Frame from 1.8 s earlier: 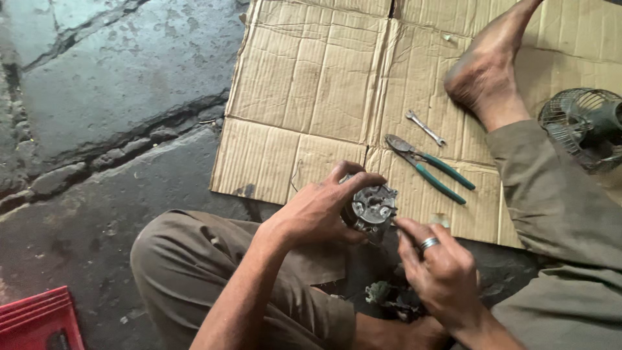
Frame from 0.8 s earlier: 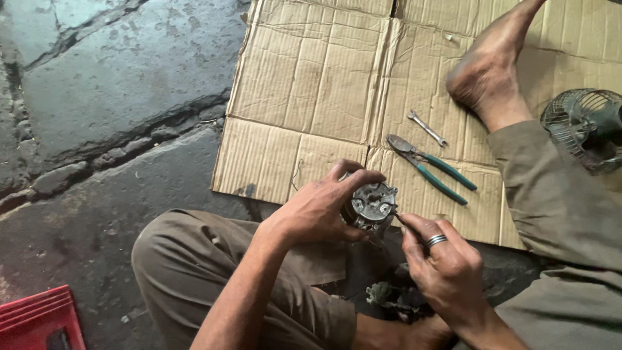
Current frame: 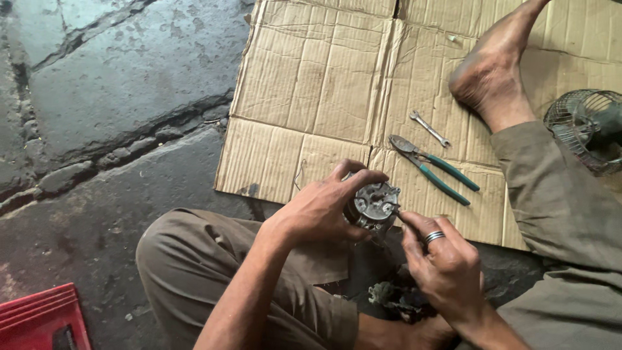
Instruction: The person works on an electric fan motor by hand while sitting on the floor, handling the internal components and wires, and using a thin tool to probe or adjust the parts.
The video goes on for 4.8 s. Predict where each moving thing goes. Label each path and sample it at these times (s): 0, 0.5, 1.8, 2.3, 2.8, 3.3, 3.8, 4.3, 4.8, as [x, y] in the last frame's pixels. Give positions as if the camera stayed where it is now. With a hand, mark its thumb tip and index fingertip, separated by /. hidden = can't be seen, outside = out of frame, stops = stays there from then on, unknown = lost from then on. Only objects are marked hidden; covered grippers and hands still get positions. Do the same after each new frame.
right hand: [406, 232]/[408, 211] [406, 235]/[406, 215] [407, 238]/[409, 221] [404, 231]/[406, 213] [405, 230]/[407, 212] [400, 233]/[400, 214] [406, 228]/[406, 209] [399, 240]/[398, 223] [398, 232]/[398, 211]

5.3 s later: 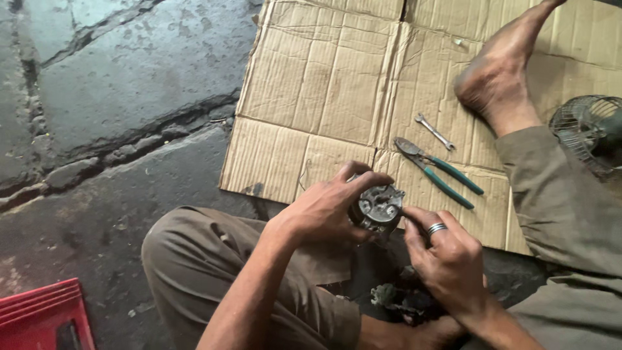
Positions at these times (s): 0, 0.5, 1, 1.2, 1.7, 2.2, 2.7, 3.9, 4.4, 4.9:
metal fan motor with wires: [377, 206] [377, 211] [376, 212] [379, 207] [375, 213] [378, 205] [377, 201] [391, 215] stops
thin flat metal tool: [411, 222] [402, 228] [402, 233] [411, 222] [399, 233] [403, 230] [406, 231] [419, 234] [421, 235] [424, 236]
left hand: [365, 243]/[388, 182] [365, 245]/[394, 184] [367, 243]/[394, 184] [366, 242]/[389, 182] [365, 245]/[393, 185] [369, 241]/[387, 178] [375, 241]/[381, 170] [385, 251]/[401, 188] stops
right hand: [411, 228]/[412, 209] [404, 238]/[404, 217] [402, 240]/[403, 224] [413, 229]/[414, 211] [403, 244]/[403, 226] [404, 240]/[406, 222] [405, 236]/[408, 220] [411, 236]/[414, 220] stops

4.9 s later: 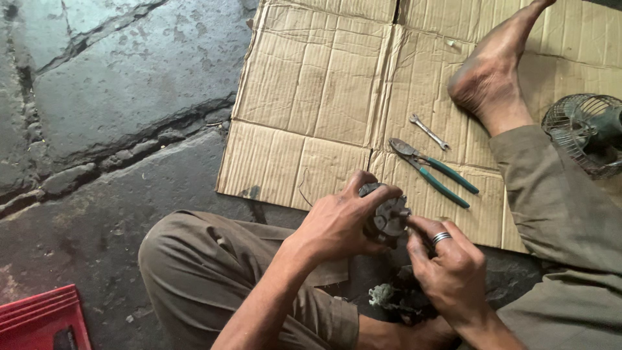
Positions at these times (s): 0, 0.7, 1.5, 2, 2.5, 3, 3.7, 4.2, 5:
metal fan motor with wires: [387, 216] [388, 215] [388, 216] [386, 215] [386, 215] [387, 214] [383, 215] [378, 216] [373, 218]
thin flat metal tool: [420, 234] [422, 232] [423, 228] [421, 218] [426, 218] [425, 214] [428, 217] [424, 216] [409, 224]
left hand: [383, 252]/[398, 189] [386, 249]/[399, 189] [385, 251]/[397, 190] [383, 251]/[398, 189] [381, 252]/[399, 188] [380, 252]/[398, 188] [375, 251]/[398, 191] [367, 252]/[394, 191] [357, 248]/[391, 196]
right hand: [410, 235]/[412, 217] [414, 232]/[415, 215] [415, 228]/[418, 212] [424, 225]/[420, 208] [429, 225]/[422, 208] [429, 224]/[424, 208] [432, 225]/[423, 204] [428, 223]/[420, 205] [414, 233]/[407, 213]

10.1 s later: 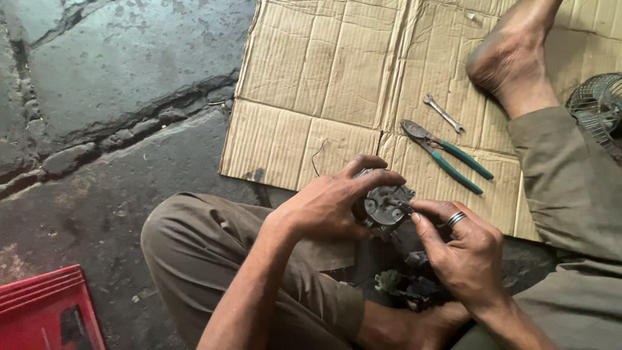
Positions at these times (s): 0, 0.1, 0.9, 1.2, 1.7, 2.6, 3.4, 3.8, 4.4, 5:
metal fan motor with wires: [384, 206] [385, 207] [375, 207] [386, 215] [355, 196] [390, 222] [390, 222] [390, 222] [372, 226] [381, 233]
thin flat metal tool: [422, 214] [425, 215] [418, 224] hidden hidden [442, 251] [442, 251] [429, 224] [422, 224] [454, 217]
dark bundle of rag threads: [410, 282] [410, 282] [415, 269] [405, 241] [403, 243] [578, 262] [335, 272] [344, 251] hidden hidden
left hand: [366, 240]/[402, 180] [366, 240]/[405, 182] [359, 236]/[385, 177] [384, 244]/[410, 197] [383, 244]/[402, 203] [387, 260]/[407, 196] [330, 226]/[344, 240] [350, 209]/[347, 231] [410, 209]/[401, 190] [374, 186]/[385, 162]
right hand: [417, 219]/[416, 201] [420, 218]/[419, 202] [421, 272]/[416, 246] [411, 252]/[402, 223] [408, 244]/[413, 224] [562, 226]/[527, 220] [403, 272]/[367, 260] [410, 238]/[412, 236] [420, 232]/[438, 217] [455, 154]/[480, 133]

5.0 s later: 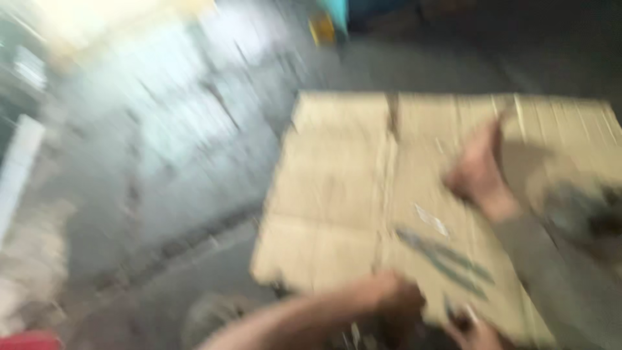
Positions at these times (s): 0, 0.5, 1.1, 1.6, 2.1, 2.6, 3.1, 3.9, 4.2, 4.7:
metal fan motor with wires: [369, 331] hidden hidden [365, 132] [342, 203] [339, 238] [347, 263] [350, 263] stops
thin flat metal tool: [448, 306] hidden hidden [415, 161] [375, 234] [364, 266] [366, 297] stops
dark bundle of rag threads: hidden hidden hidden [314, 157] [314, 242] [319, 274] [329, 302] stops
left hand: [361, 282]/[371, 258] [360, 227]/[358, 201] [351, 82]/[336, 88] [340, 111]/[334, 125] [344, 224]/[333, 179] [331, 249]/[317, 230] [343, 275]/[328, 253] stops
right hand: [438, 242]/[456, 222] [510, 138]/[536, 116] [497, 54]/[513, 32] [408, 145]/[406, 118] [374, 241]/[370, 212] [367, 273]/[361, 246] [367, 298]/[357, 270] [370, 297]/[359, 269] stops

